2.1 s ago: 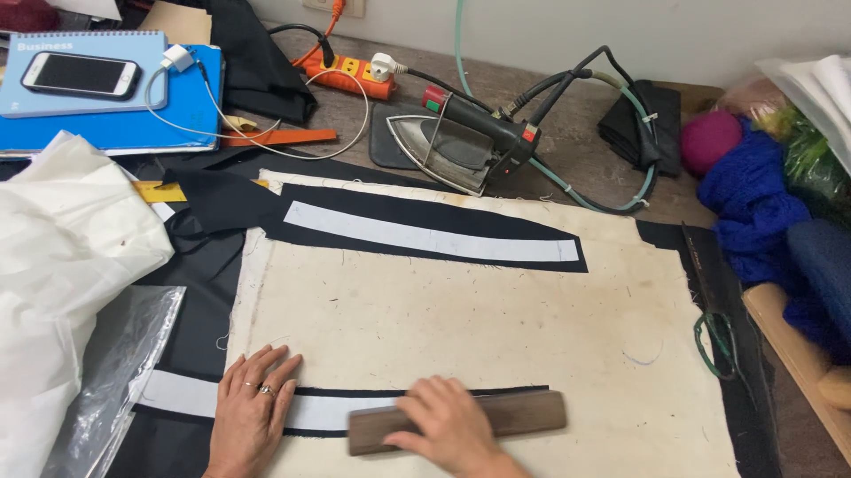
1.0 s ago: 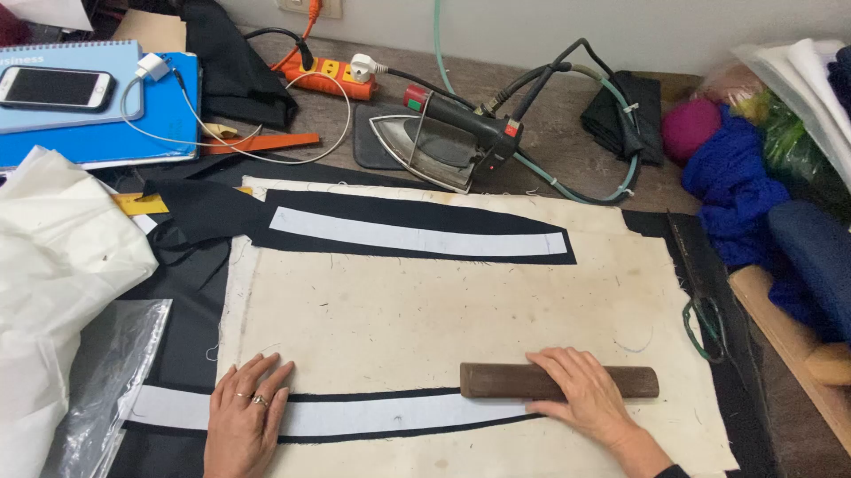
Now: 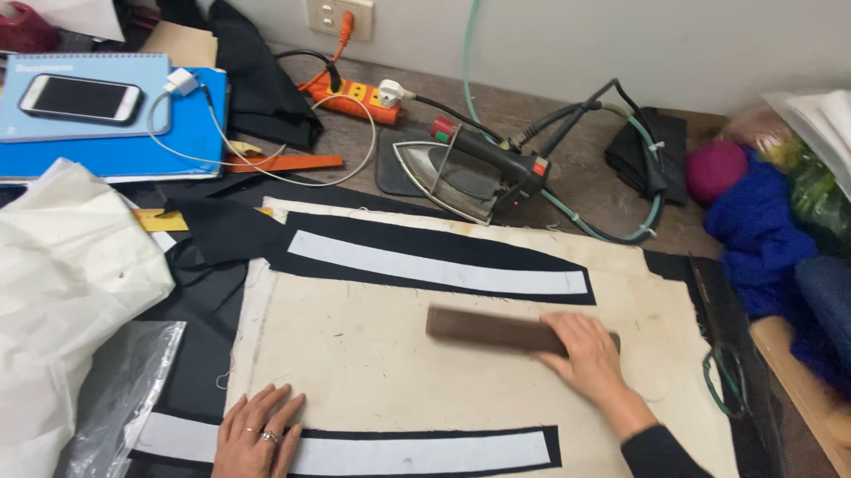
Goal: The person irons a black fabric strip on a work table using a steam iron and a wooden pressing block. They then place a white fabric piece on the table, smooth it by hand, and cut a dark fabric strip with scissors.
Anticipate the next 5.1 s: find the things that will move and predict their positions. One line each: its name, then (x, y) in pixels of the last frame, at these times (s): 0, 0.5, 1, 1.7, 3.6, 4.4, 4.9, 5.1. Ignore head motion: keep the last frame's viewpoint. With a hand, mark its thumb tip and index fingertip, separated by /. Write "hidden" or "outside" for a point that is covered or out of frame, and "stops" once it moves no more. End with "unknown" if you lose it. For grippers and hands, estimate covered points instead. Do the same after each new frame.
dark wooden pressing block: (523, 333) (507, 264) stops
narrow black fabric strip with white interfacing: (348, 454) (358, 458) (368, 448) (417, 250) stops
folded white fabric piece: (66, 299) (66, 299) (66, 299) outside outside (405, 380) (449, 397) (457, 403)
left hand: (298, 426)/(301, 395) (237, 436)/(236, 409) (197, 435)/(204, 417) (141, 291)/(113, 252) outside (251, 340)/(244, 301) (342, 308)/(312, 269) (352, 314)/(312, 287)
right hand: (531, 357)/(543, 319) (513, 328)/(518, 304) (542, 445)/(548, 440) (559, 302)/(565, 288) (25, 246)/(51, 263) (574, 371)/(563, 382) (631, 358)/(614, 354) (619, 368)/(612, 352)

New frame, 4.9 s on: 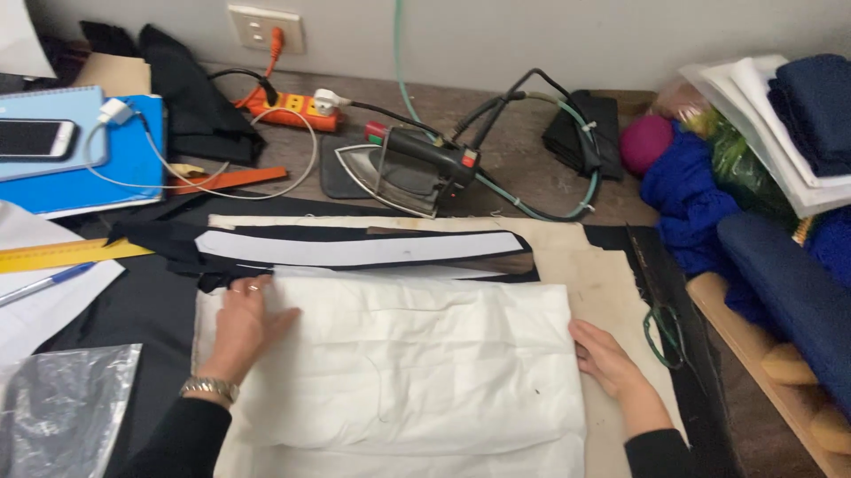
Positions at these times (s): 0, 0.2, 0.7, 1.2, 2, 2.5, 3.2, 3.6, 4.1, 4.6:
folded white fabric piece: (406, 382) (411, 387) (430, 367) (439, 335) (439, 335) (439, 335) (433, 337) (434, 329) (438, 330) (438, 338)
left hand: (298, 312)/(266, 278) (307, 316)/(266, 295) (299, 309)/(290, 309) (286, 302)/(248, 269) (247, 413)/(255, 404) (267, 456)/(260, 454) (292, 424)/(278, 427) (293, 425)/(278, 427) (288, 424)/(280, 438) (275, 440)/(291, 460)
right hand: (570, 326)/(557, 324) (561, 336)/(556, 322) (595, 309)/(591, 287) (603, 321)/(603, 313) (593, 382)/(592, 373) (619, 400)/(606, 392) (604, 405)/(609, 396) (615, 416)/(616, 399) (613, 394)/(609, 382) (444, 439)/(434, 426)

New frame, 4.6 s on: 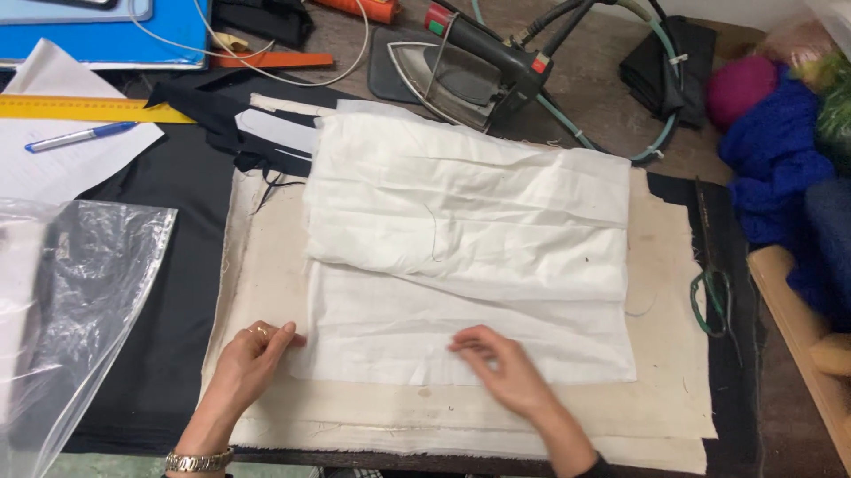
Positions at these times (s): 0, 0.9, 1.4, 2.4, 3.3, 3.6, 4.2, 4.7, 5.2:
left hand: (292, 324)/(305, 347) (292, 357)/(285, 361) (313, 365)/(308, 365) (282, 369)/(293, 343) (369, 334)/(370, 293) (392, 351)/(395, 295) (477, 380)/(498, 330) (544, 379)/(570, 333) (525, 352)/(542, 338)
right hand: (460, 354)/(451, 341) (318, 332)/(312, 330) (315, 337)/(312, 327) (316, 325)/(311, 322) (438, 315)/(432, 318) (486, 342)/(479, 348) (587, 344)/(576, 351) (623, 328)/(612, 337) (649, 304)/(645, 314)

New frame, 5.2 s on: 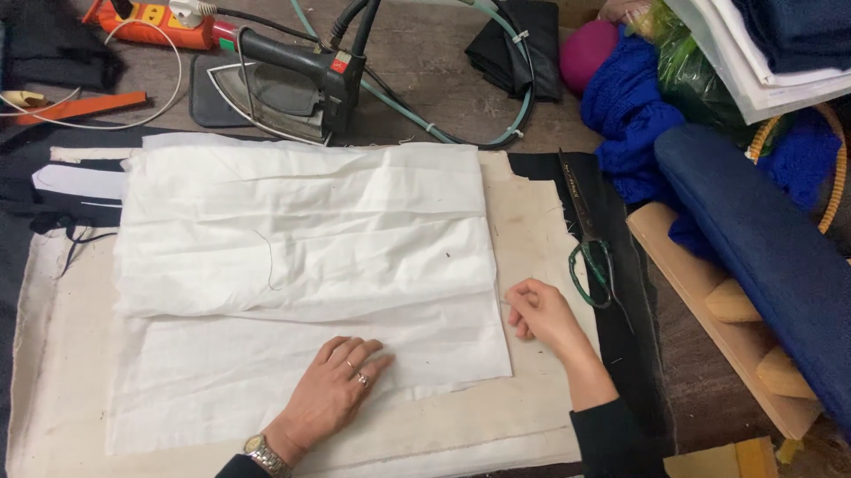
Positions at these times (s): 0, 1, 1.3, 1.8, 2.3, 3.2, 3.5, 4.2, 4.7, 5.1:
left hand: (373, 374)/(391, 355) (351, 395)/(357, 350) (353, 399)/(359, 352) (354, 413)/(368, 367) (354, 413)/(368, 364) (356, 424)/(361, 413) (376, 403)/(375, 392) (373, 414)/(379, 386) (361, 398)/(377, 385) (368, 409)/(380, 387)
right hand: (508, 294)/(508, 305) (508, 381)/(513, 376) (505, 374)/(512, 366) (515, 374)/(512, 358) (504, 374)/(500, 352) (516, 378)/(503, 367) (514, 381)/(502, 366) (500, 362)/(513, 351) (502, 357)/(510, 366) (507, 360)/(515, 368)

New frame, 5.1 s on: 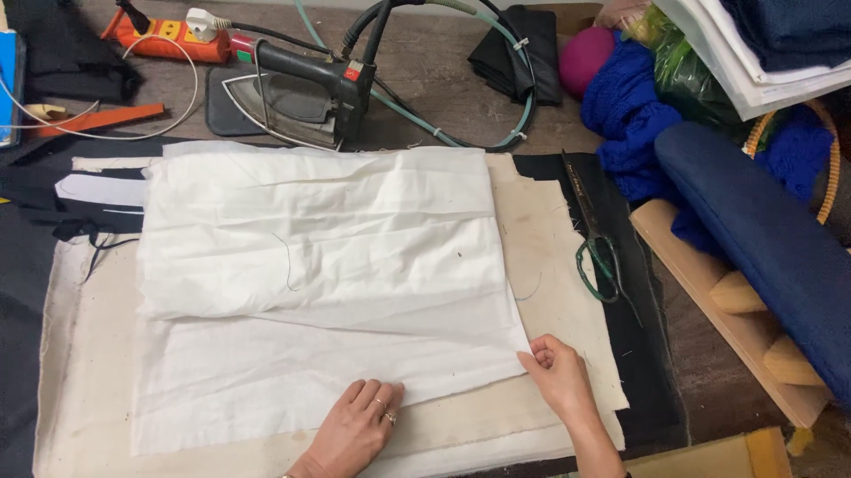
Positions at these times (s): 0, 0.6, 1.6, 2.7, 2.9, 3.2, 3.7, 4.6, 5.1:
left hand: (388, 404)/(399, 383) (386, 392)/(400, 385) (397, 410)/(421, 395) (408, 391)/(427, 376) (402, 391)/(426, 374) (403, 393)/(433, 370) (404, 392)/(435, 364) (421, 406)/(439, 361) (418, 407)/(436, 362)
right hand: (520, 355)/(529, 362) (519, 357)/(532, 361) (456, 361)/(446, 345) (517, 309)/(517, 309) (523, 310)/(521, 311) (525, 310)/(524, 311) (469, 346)/(483, 302) (524, 363)/(541, 333) (461, 356)/(472, 312)

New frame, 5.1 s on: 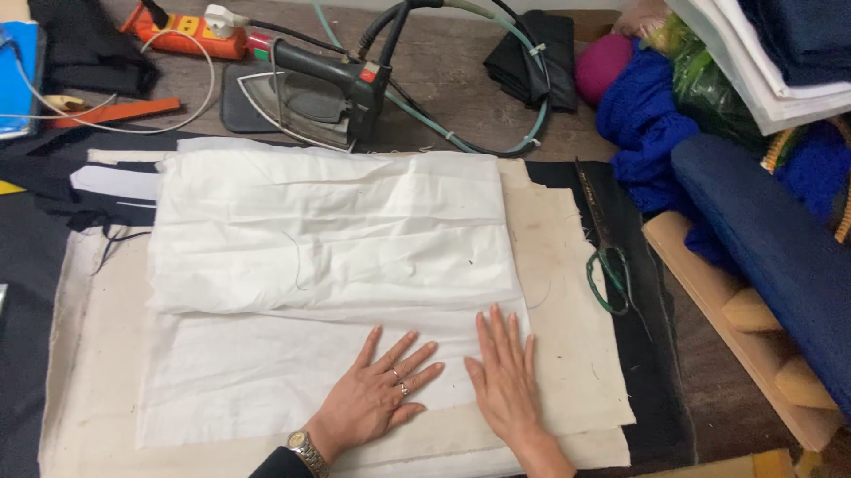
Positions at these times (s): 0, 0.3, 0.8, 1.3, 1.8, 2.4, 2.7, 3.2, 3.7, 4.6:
left hand: (424, 409)/(444, 365) (422, 405)/(431, 356) (348, 403)/(330, 350) (139, 410)/(112, 414) (168, 407)/(150, 417) (163, 401)/(150, 415) (157, 402)/(146, 417) (154, 400)/(140, 411) (149, 399)/(122, 397) (272, 396)/(241, 347)

